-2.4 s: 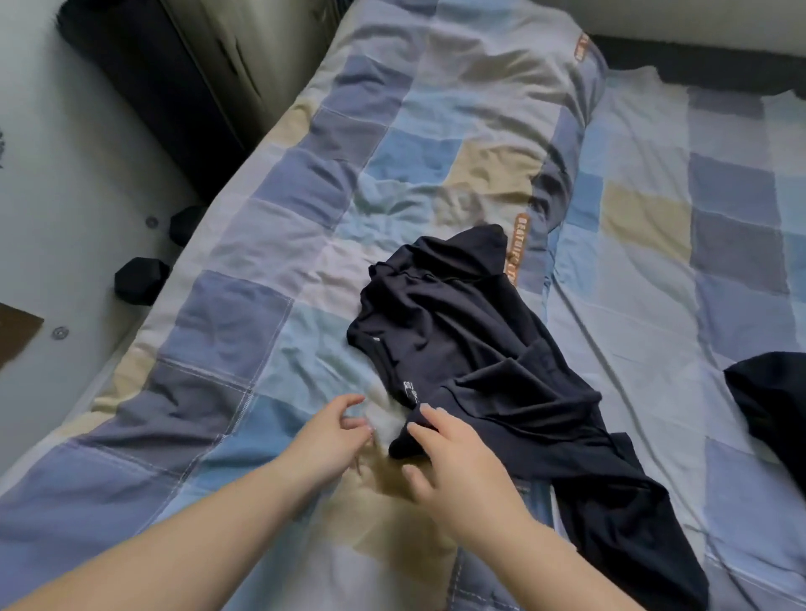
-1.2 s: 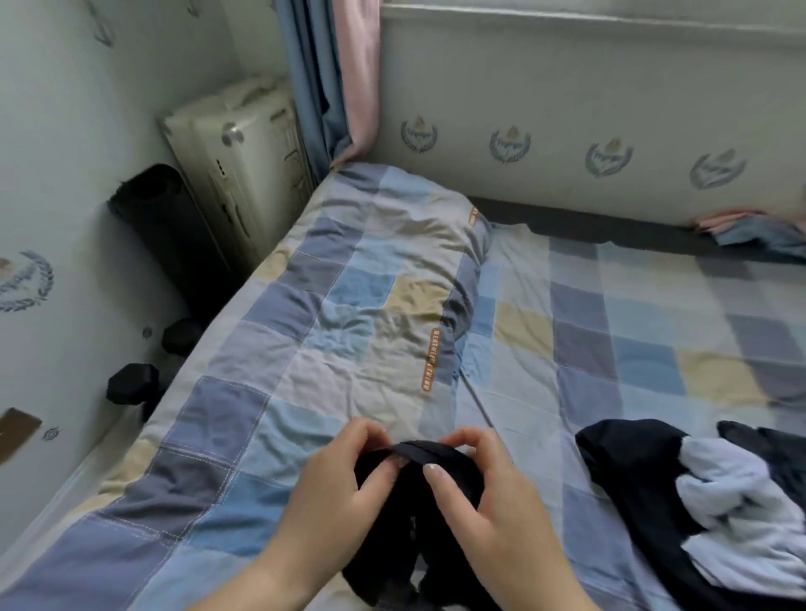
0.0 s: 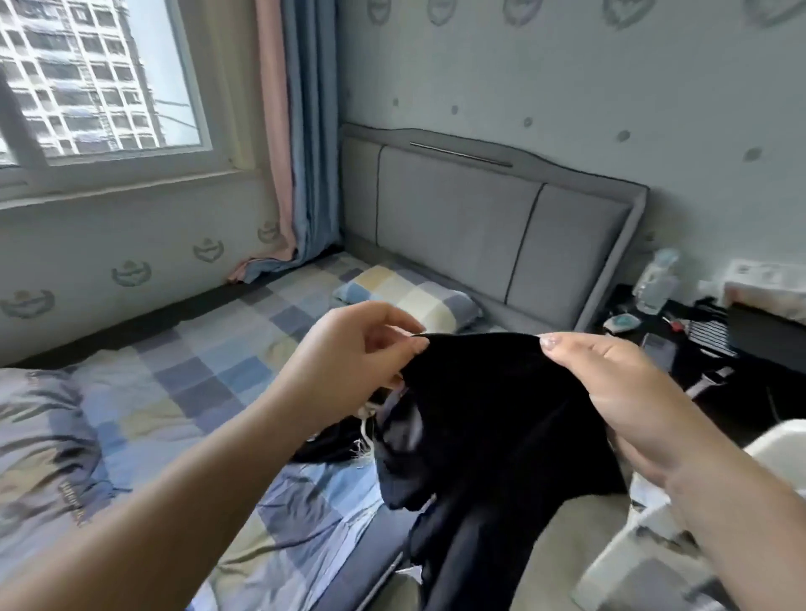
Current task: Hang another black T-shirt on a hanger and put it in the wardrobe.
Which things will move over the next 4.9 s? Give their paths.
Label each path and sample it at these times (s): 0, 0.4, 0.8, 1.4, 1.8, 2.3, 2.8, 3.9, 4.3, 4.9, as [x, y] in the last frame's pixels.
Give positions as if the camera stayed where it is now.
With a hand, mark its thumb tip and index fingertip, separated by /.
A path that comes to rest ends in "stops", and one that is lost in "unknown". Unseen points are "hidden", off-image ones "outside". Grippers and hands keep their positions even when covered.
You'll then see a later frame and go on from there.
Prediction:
black T-shirt: [485, 454] outside outside hidden hidden hidden hidden hidden hidden outside
left hand: [422, 341]/[424, 335] outside outside unknown
right hand: [532, 339]/[512, 365] outside outside unknown

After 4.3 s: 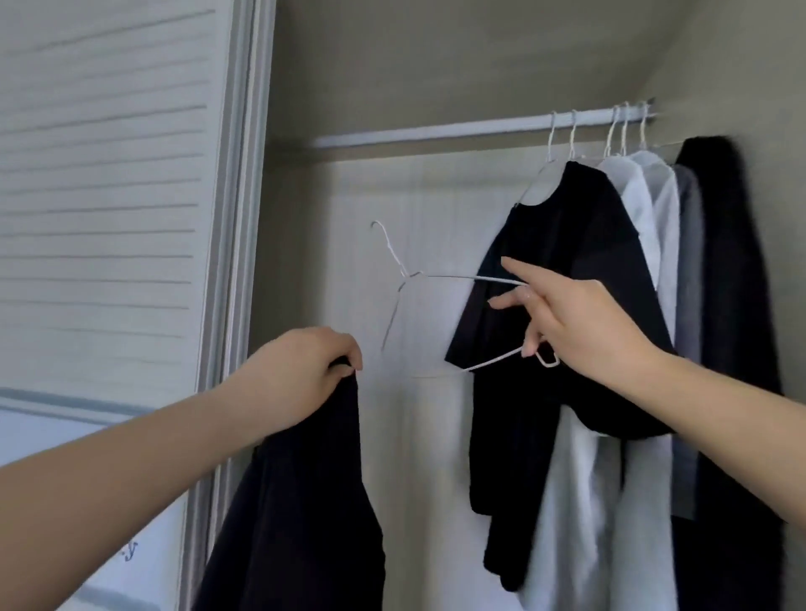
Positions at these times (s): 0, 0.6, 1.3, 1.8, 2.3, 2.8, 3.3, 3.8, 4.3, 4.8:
black T-shirt: [302, 510] outside outside outside outside outside outside outside outside outside
white wire hanger: [422, 296] [490, 402] [450, 431] [420, 472] [399, 489] [302, 503] [453, 533] [506, 544] [465, 483] [488, 418]
left hand: [346, 362]/[358, 367] [301, 451]/[320, 439] [426, 429]/[406, 455] [391, 412]/[376, 442] [376, 422]/[371, 443] [274, 440]/[272, 464] [437, 491]/[424, 511] [504, 532]/[479, 510] [374, 494]/[373, 498] [396, 431]/[382, 435]
right hand: [519, 289]/[494, 258] [736, 373]/[689, 371] [680, 415]/[631, 409] [623, 508]/[581, 471] outside outside outside outside outside/[660, 579] [633, 541]/[611, 547]

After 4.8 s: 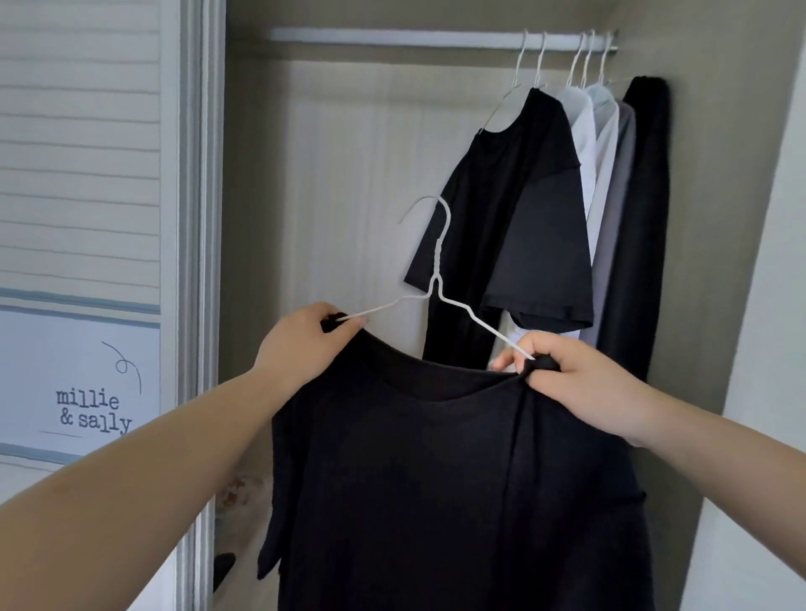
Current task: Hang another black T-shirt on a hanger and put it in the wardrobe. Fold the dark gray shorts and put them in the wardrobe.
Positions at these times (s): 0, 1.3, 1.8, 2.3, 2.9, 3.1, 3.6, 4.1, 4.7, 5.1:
black T-shirt: [453, 485] [473, 173] [508, 178] [511, 230] [466, 313] [466, 313] hidden hidden hidden hidden
white wire hanger: [436, 302] [488, 67] [513, 89] [512, 99] hidden hidden hidden hidden hidden hidden
left hand: [360, 313]/[347, 319] [432, 124]/[427, 124] [542, 188]/[544, 132] [532, 263]/[539, 245] [322, 451]/[330, 436] [223, 561]/[233, 538] unknown
right hand: [529, 378]/[513, 379] [496, 76]/[496, 79] [529, 82]/[526, 84] [529, 115]/[519, 102] [341, 429]/[332, 428] [268, 559]/[248, 547] unknown

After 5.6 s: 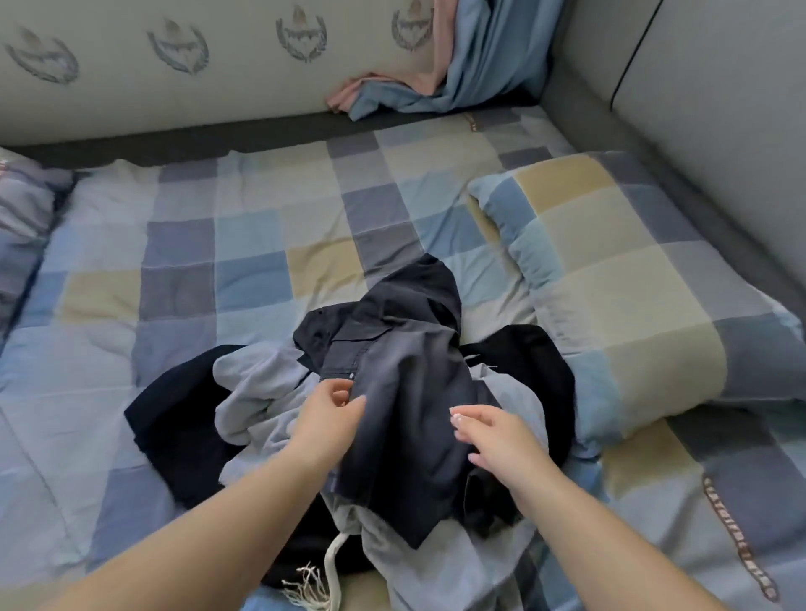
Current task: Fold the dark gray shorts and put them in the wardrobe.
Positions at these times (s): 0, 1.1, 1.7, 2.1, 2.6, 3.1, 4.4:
dark gray shorts: [397, 391] [311, 517] [311, 522] [294, 550] outside outside [19, 543]
left hand: [361, 394]/[357, 384] outside [239, 460]/[248, 457] [279, 485]/[295, 442] outside outside outside
right hand: [453, 417]/[444, 411] outside [334, 411]/[345, 383] [277, 481]/[295, 455] [244, 506]/[252, 482] outside outside

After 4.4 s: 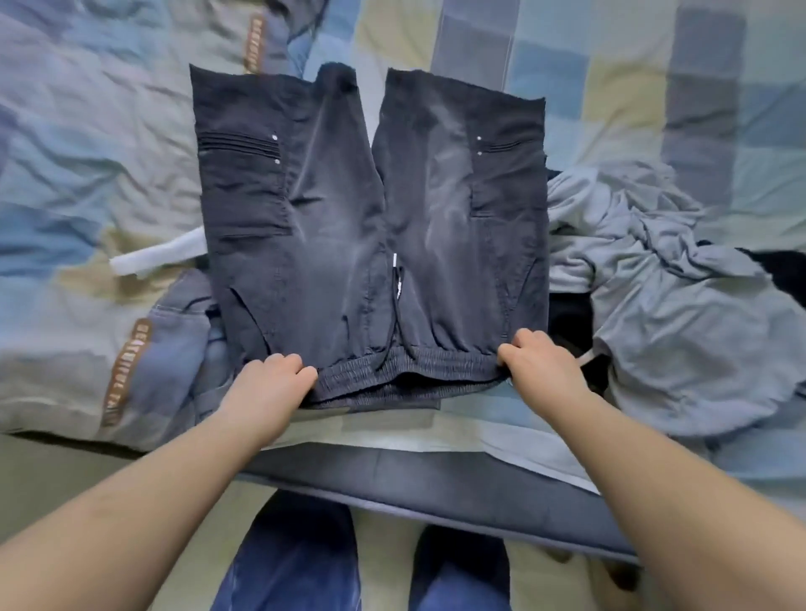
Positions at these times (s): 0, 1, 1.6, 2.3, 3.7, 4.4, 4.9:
dark gray shorts: [378, 239] [385, 264] [377, 260] [459, 254] [468, 290] [412, 474] [419, 573]
left hand: [274, 389]/[297, 378] [233, 281]/[228, 248] [246, 209]/[242, 186] [500, 160]/[488, 125] [424, 385]/[418, 387] [330, 577]/[303, 529] [327, 602]/outside
right hand: [520, 365]/[509, 356] [228, 386]/[234, 341] [249, 355]/[264, 338] [515, 320]/[506, 280] [518, 396]/[523, 399] [470, 605]/[492, 562] outside

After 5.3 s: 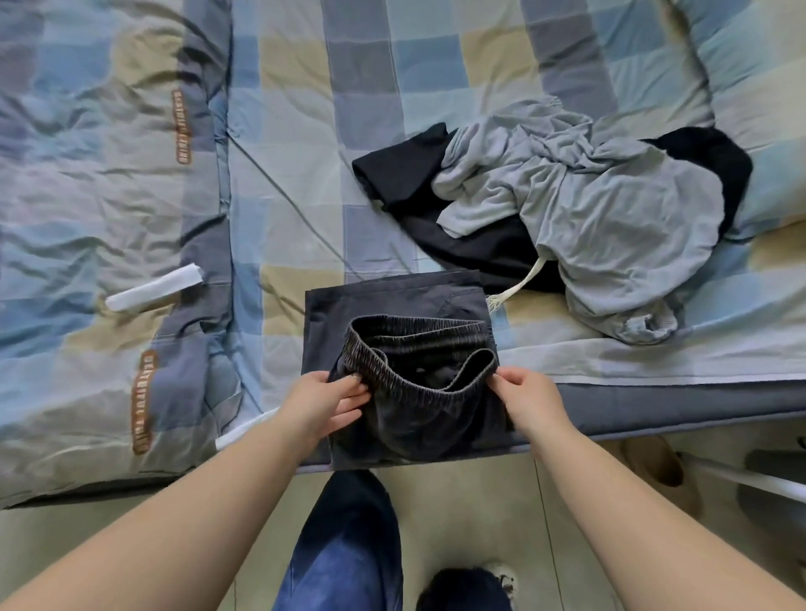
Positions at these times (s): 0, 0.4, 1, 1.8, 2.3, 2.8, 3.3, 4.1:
dark gray shorts: [405, 372] [407, 352] [406, 355] [403, 355] [408, 354] [420, 342] [627, 507] hidden
left hand: [361, 376]/[361, 378] [349, 299]/[345, 324] [348, 311]/[344, 311] [393, 351]/[388, 317] [374, 334]/[357, 326] [385, 312]/[368, 310] [629, 443]/[532, 316] unknown
right hand: [485, 369]/[478, 372] [467, 293]/[465, 304] [464, 295]/[467, 289] [430, 359]/[428, 312] [453, 340]/[464, 334] [483, 336]/[490, 319] outside unknown

